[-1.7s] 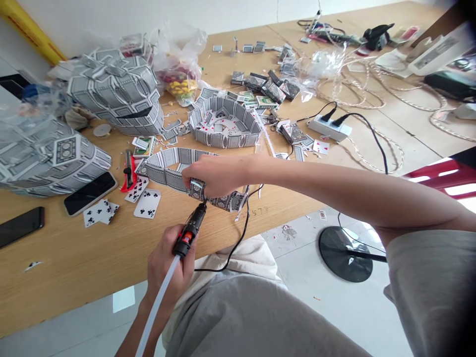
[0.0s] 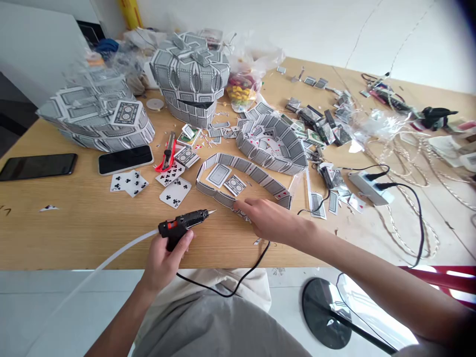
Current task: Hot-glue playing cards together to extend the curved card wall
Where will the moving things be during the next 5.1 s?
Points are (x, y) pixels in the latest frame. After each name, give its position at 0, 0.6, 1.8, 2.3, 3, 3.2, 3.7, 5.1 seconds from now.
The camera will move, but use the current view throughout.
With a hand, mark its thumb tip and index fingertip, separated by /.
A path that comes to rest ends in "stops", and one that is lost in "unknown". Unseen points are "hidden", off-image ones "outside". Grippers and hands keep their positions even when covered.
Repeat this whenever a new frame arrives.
black and red hot glue gun: (183, 223) (188, 222) (207, 213) (209, 213) (209, 214) (209, 213) (207, 213) (204, 214)
left hand: (190, 233)/(191, 238) (195, 231)/(192, 238) (213, 221)/(209, 235) (213, 220)/(209, 233) (216, 221)/(206, 237) (216, 221)/(205, 238) (215, 221)/(205, 237) (210, 221)/(205, 232)
right hand: (262, 218)/(238, 212) (260, 218)/(236, 213) (259, 213)/(246, 204) (258, 215)/(246, 205) (256, 216)/(245, 208) (257, 217)/(245, 209) (258, 217)/(244, 209) (260, 216)/(240, 201)

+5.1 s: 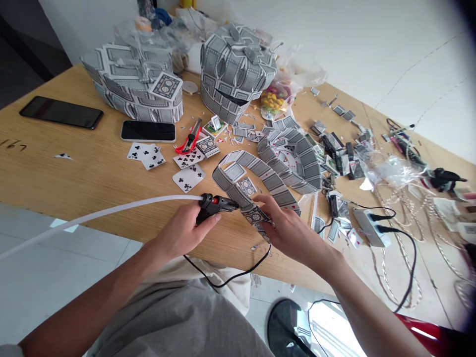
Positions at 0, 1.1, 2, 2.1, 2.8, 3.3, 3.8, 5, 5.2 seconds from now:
black and red hot glue gun: (215, 205) (208, 222) (226, 230) (228, 230) (228, 229) (227, 229) (226, 227) (224, 233) (224, 233)
left hand: (221, 213)/(211, 222) (211, 233)/(207, 231) (219, 237)/(228, 227) (220, 237)/(230, 227) (223, 236)/(231, 225) (223, 236)/(229, 224) (223, 236)/(226, 224) (220, 242)/(225, 232) (220, 241)/(225, 232)
right hand: (268, 222)/(252, 203) (254, 219)/(249, 222) (250, 202)/(262, 215) (250, 202)/(262, 215) (252, 200)/(264, 214) (253, 199)/(265, 214) (253, 199)/(266, 213) (251, 200)/(260, 211) (252, 200)/(260, 211)

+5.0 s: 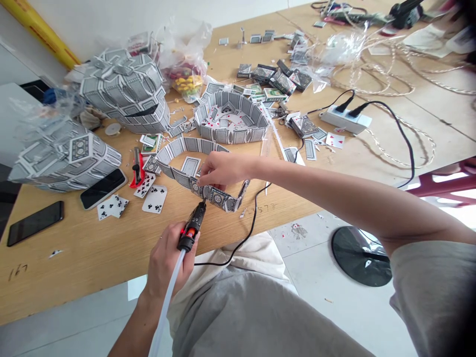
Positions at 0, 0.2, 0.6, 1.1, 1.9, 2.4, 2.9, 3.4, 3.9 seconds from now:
black and red hot glue gun: (193, 226) (193, 226) (192, 222) (192, 225) (190, 226) (185, 224) (171, 220) (157, 216) (137, 215)
right hand: (197, 185)/(210, 188) (198, 185)/(210, 189) (198, 189)/(207, 192) (198, 190)/(206, 194) (199, 191)/(207, 192) (200, 190)/(207, 192) (200, 192)/(207, 194) (209, 192)/(211, 195) (217, 186)/(219, 192)

